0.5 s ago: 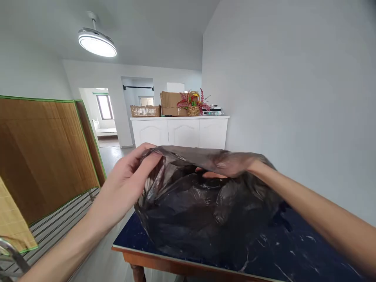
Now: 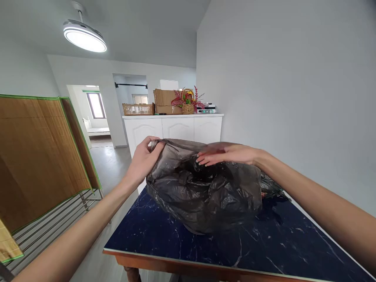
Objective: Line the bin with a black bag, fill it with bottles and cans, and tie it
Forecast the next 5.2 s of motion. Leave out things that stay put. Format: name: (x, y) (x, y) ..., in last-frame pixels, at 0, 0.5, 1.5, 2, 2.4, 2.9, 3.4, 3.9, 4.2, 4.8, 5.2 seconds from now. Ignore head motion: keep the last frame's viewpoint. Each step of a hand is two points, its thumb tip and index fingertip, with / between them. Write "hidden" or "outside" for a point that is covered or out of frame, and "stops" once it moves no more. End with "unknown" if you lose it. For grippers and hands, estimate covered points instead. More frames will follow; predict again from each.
black bin liner: (203, 184) (200, 175) (201, 185) (241, 203) (317, 201) (314, 201) stops
mauve plastic bin: (201, 202) (201, 202) (201, 202) (228, 223) (296, 224) (298, 228) stops
left hand: (167, 141)/(164, 143) (172, 179)/(168, 175) (168, 229)/(164, 208) (165, 220)/(164, 215) (164, 217)/(164, 218) (165, 217)/(164, 220) (164, 216)/(164, 219) (163, 214)/(162, 220) (163, 212)/(162, 219) stops
right hand: (206, 159)/(197, 156) (226, 161)/(216, 169) (233, 196)/(226, 186) (244, 215)/(247, 212) (331, 209)/(316, 195) (247, 232)/(244, 225) (241, 228)/(242, 232) (242, 227)/(242, 230) (241, 226)/(242, 231) (242, 226)/(244, 230) (246, 223)/(247, 227)

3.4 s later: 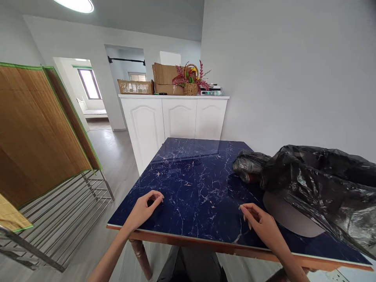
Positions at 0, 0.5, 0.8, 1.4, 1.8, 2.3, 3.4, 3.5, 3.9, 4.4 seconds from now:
left hand: (164, 196)/(164, 200) (163, 195)/(162, 200) (162, 193)/(162, 199) (162, 192)/(162, 199) (162, 191)/(162, 201) (165, 187)/(165, 197) (181, 162)/(180, 169) stops
right hand: (241, 209)/(240, 211) (241, 208)/(241, 211) (241, 207)/(241, 211) (241, 207)/(242, 210) (246, 204)/(246, 208) (245, 203)/(243, 205) (222, 167)/(220, 162) (226, 165)/(225, 157) (231, 163)/(234, 152) (225, 165)/(223, 154)

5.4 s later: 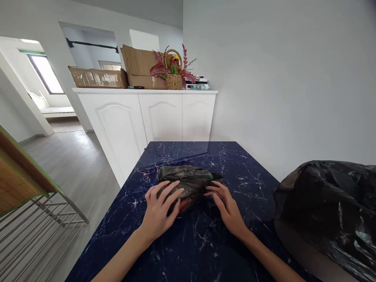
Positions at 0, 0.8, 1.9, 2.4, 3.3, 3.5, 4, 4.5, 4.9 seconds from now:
small black plastic bag: (187, 184) (172, 179) (187, 187) (188, 180) (187, 186) (184, 187) (180, 197) (179, 196) (185, 198)
left hand: (176, 201)/(184, 191) (176, 202)/(186, 194) (175, 199)/(178, 199) (159, 185)/(159, 186) (162, 186)/(154, 182) (148, 181)/(143, 181) (165, 205)/(170, 202) (176, 225)/(178, 224) (171, 199)/(168, 192)
right hand: (216, 195)/(213, 181) (204, 211)/(193, 205) (204, 211)/(201, 209) (213, 195)/(212, 203) (211, 201)/(210, 209) (213, 206)/(221, 220) (203, 224)/(213, 240) (208, 219)/(219, 236) (207, 219)/(215, 233)

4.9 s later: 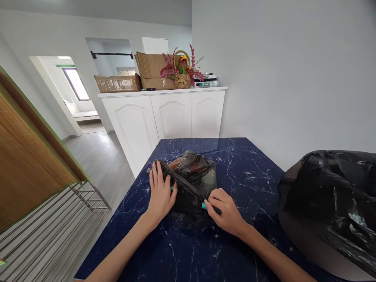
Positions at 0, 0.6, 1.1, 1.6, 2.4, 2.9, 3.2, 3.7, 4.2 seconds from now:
small black plastic bag: (188, 184) (186, 186) (183, 192) (184, 189) (185, 185) (189, 181) (190, 182) (185, 191) (184, 193)
clear bottle with teal cap: hidden (168, 190) (106, 190) (137, 171) stops
clear bottle with teal cap: (207, 190) (207, 190) (207, 190) (207, 190) hidden hidden (206, 185) (133, 206) (120, 191)
left hand: (176, 185)/(174, 179) (162, 185)/(156, 185) (99, 169)/(99, 167) (134, 152)/(133, 153) (202, 203)/(201, 202) (208, 201)/(208, 185) (202, 193)/(199, 184) (112, 188)/(114, 185) (116, 172)/(113, 173)
right hand: (207, 201)/(214, 213) (208, 198)/(212, 210) (208, 200)/(213, 212) (209, 197)/(215, 210) (212, 198)/(215, 207) (216, 195)/(219, 204) (217, 192)/(220, 202) (214, 195)/(218, 205) (213, 197)/(217, 207)

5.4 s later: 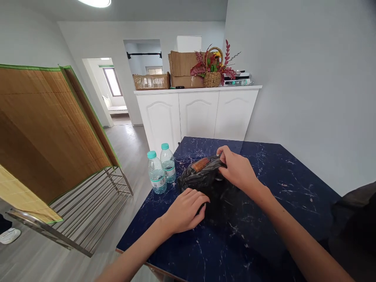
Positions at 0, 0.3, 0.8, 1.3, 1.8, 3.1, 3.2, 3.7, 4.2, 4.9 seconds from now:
small black plastic bag: (209, 184) (211, 180) (216, 177) (217, 178) (217, 186) (225, 183) (224, 184) (218, 188) (218, 196) (223, 211)
orange soda can: (200, 165) (200, 165) (205, 166) (188, 191) (148, 196) (150, 191) stops
orange soda can: hidden (223, 169) (223, 169) (223, 169) (223, 169) hidden hidden (166, 223) (137, 218) (138, 210)
left hand: (203, 206)/(209, 203) (199, 181)/(199, 171) (205, 172)/(201, 162) (188, 193)/(182, 180) (156, 189)/(140, 192) (229, 171)/(227, 166) (227, 175)/(226, 168) (165, 221)/(155, 203) (147, 208)/(127, 194) (187, 240)/(189, 229)
right hand: (224, 167)/(218, 157) (225, 160)/(220, 148) (232, 155)/(229, 145) (235, 156)/(231, 147) (235, 163)/(229, 154) (238, 165)/(227, 155) (237, 164)/(227, 155) (232, 168)/(224, 160) (240, 210)/(234, 207) (249, 279)/(243, 269)

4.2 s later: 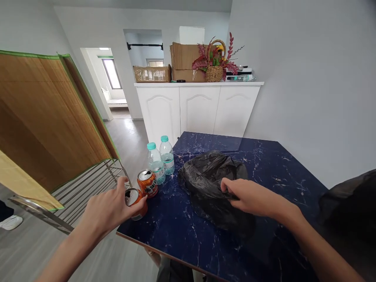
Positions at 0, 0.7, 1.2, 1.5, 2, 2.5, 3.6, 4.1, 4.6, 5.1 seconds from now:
small black plastic bag: (213, 186) (217, 199) (220, 207) (220, 206) (229, 204) (228, 219) (231, 200) (232, 205) (232, 205) (236, 205)
left hand: (145, 195)/(126, 182) (182, 223)/(184, 215) (211, 207)/(207, 207) (219, 191)/(215, 178) (217, 234)/(226, 209) (187, 247)/(210, 244) (213, 194)/(215, 180) (186, 208)/(192, 192) (166, 236)/(174, 210) (187, 202)/(196, 196)
right hand: (233, 199)/(227, 196) (236, 257)/(232, 249) (230, 186)/(228, 178) (226, 183)/(225, 172) (246, 204)/(248, 189) (272, 256)/(262, 219) (250, 211)/(248, 192) (229, 231)/(221, 211) (206, 227)/(205, 237) (230, 264)/(221, 253)

